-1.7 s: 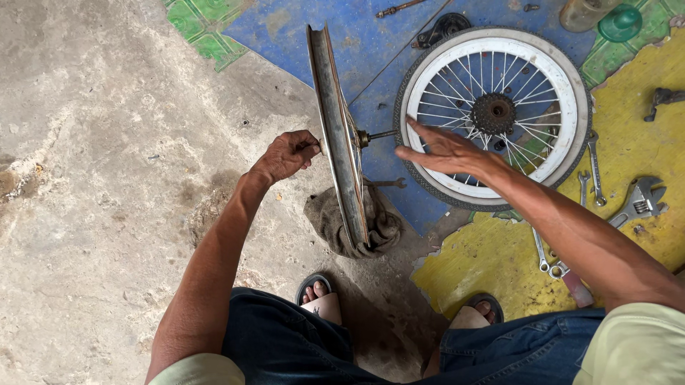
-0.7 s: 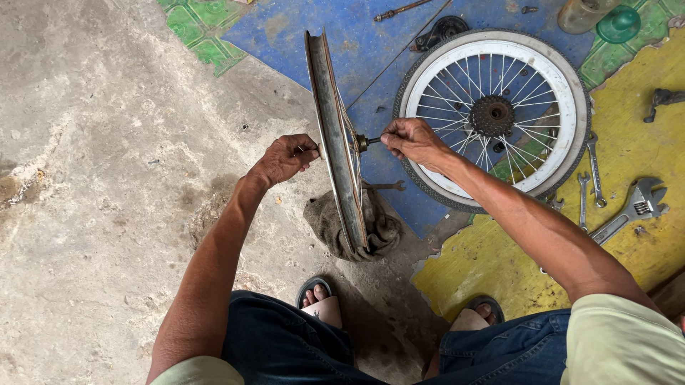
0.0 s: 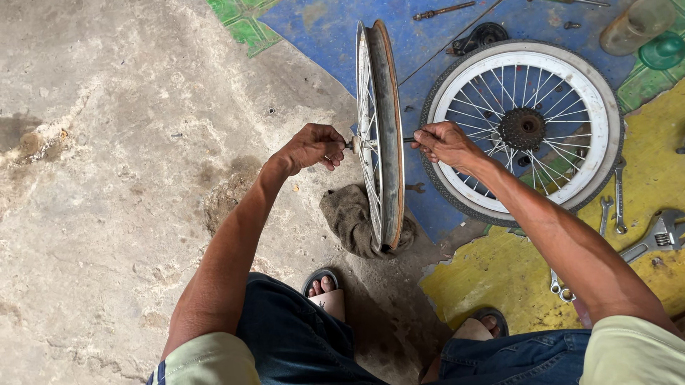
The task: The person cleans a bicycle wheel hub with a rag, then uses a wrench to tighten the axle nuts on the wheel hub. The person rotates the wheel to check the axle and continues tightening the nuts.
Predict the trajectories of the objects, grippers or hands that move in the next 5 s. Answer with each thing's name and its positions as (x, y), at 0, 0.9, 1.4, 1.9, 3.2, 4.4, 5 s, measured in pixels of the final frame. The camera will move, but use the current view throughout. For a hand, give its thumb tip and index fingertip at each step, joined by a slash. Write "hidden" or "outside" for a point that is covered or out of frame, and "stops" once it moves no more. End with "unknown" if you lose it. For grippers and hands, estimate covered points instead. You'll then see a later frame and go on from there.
bare metal spoked bicycle wheel with axle, no tire: (379, 140) (378, 143) (378, 142) (380, 142) (407, 109) (427, 121) (428, 120)
left hand: (344, 141)/(344, 149) (344, 135)/(338, 156) (344, 133)/(338, 154) (345, 131)/(337, 154) (370, 86)/(368, 113) (364, 132)/(366, 125) (385, 97)/(394, 104)
right hand: (411, 134)/(409, 146) (407, 150)/(406, 143) (412, 145)/(410, 146) (416, 149)/(412, 146) (435, 123)/(441, 116) (462, 128)/(441, 133) (462, 144)/(442, 130)

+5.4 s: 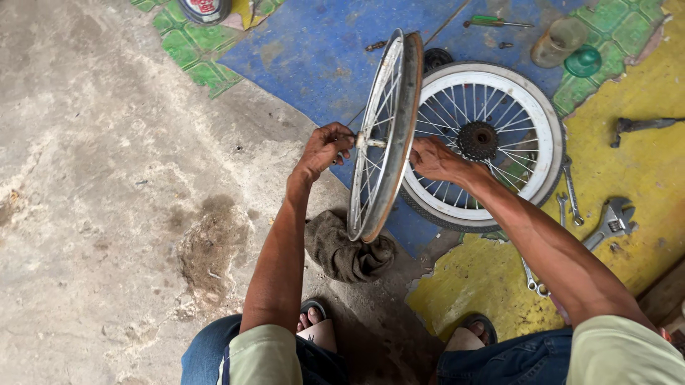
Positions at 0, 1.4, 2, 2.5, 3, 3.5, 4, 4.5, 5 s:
bare metal spoked bicycle wheel with axle, no tire: (385, 140) (367, 143) (365, 146) (367, 144) (366, 141) (386, 139) (385, 138) (361, 135) (350, 128)
left hand: (354, 139)/(356, 138) (343, 136)/(345, 147) (340, 134)/(344, 147) (338, 132)/(341, 145) (342, 130)/(345, 148) (345, 129)/(355, 135) (331, 84)/(347, 92) (394, 96)/(364, 43) (356, 74)/(336, 33)
right hand: (408, 151)/(395, 146) (393, 155)/(396, 149) (397, 155)/(397, 154) (395, 149)/(395, 158) (397, 148)/(396, 154) (397, 168)/(386, 152) (405, 142)/(406, 142) (392, 153)/(394, 150) (424, 145)/(425, 135)

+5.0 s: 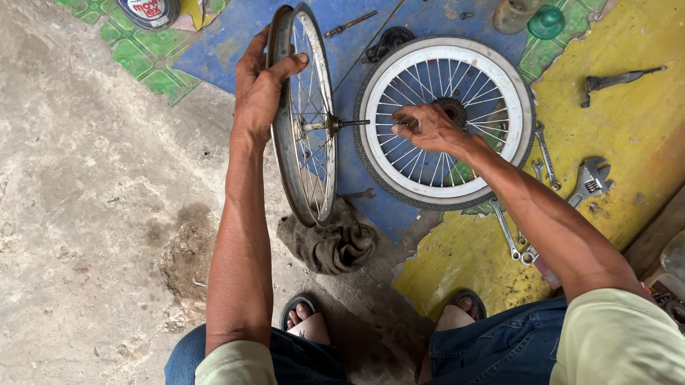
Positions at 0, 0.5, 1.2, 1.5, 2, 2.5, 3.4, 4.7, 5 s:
bare metal spoked bicycle wheel with axle, no tire: (306, 121) (330, 125) (344, 120) (352, 118) (352, 121) (351, 122) (310, 121) (325, 105) (322, 103)
left hand: (301, 65)/(276, 24) (347, 64)/(313, 32) (303, 114)/(307, 116) (316, 123)/(321, 124) (319, 123)/(321, 131) (317, 120)/(320, 133) (301, 62)/(283, 46) (321, 41)/(298, 3) (314, 39)/(293, 5)
right hand: (389, 129)/(390, 118) (371, 129)/(365, 129) (378, 127)/(378, 135) (381, 127)/(374, 129) (378, 127)/(380, 141) (378, 126)/(377, 133) (374, 209)/(361, 178) (516, 205)/(518, 200) (512, 193)/(525, 198)

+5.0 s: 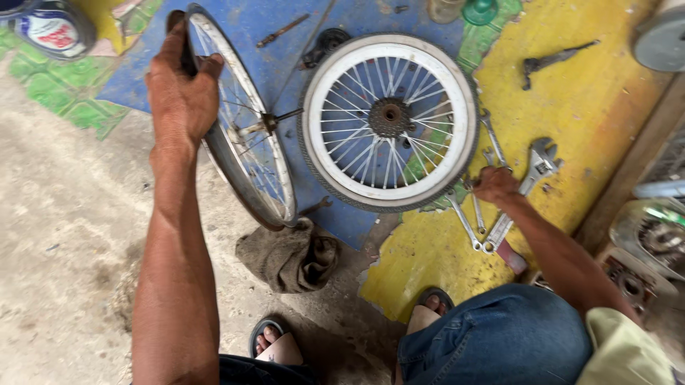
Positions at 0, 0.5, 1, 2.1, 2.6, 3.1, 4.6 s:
bare metal spoked bicycle wheel with axle, no tire: (242, 124) (248, 114) (247, 107) (252, 126) (252, 133) (255, 131) (258, 136)
left hand: (216, 58)/(187, 24) (204, 14)/(200, 22) (209, 16)/(186, 3) (243, 63)/(208, 24) (251, 81)/(215, 37) (209, 118)/(213, 124) (220, 127)/(230, 143)
right hand: (467, 183)/(481, 187) (342, 240)/(344, 234) (234, 183)/(218, 167) (312, 116)/(306, 105) (312, 124)/(304, 114) (314, 127)/(305, 117) (309, 117)/(315, 143)

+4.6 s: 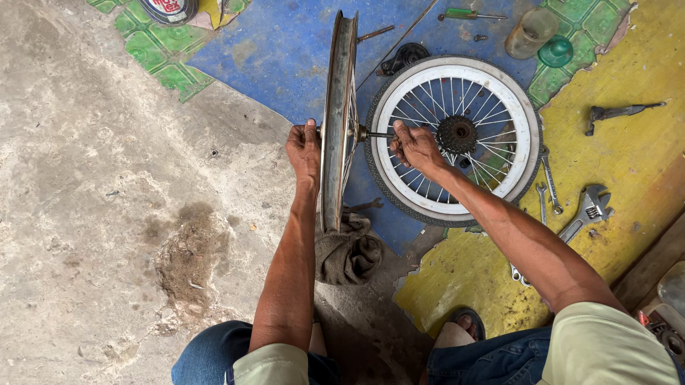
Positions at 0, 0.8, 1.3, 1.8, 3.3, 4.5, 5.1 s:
bare metal spoked bicycle wheel with axle, no tire: (340, 128) (334, 130) (336, 130) (336, 130) stops
right hand: (391, 120)/(388, 146) (388, 122)/(387, 150) (387, 137)/(390, 143) (384, 131)/(386, 149) (385, 131)/(389, 144) (379, 132)/(380, 139) (389, 121)/(385, 155)

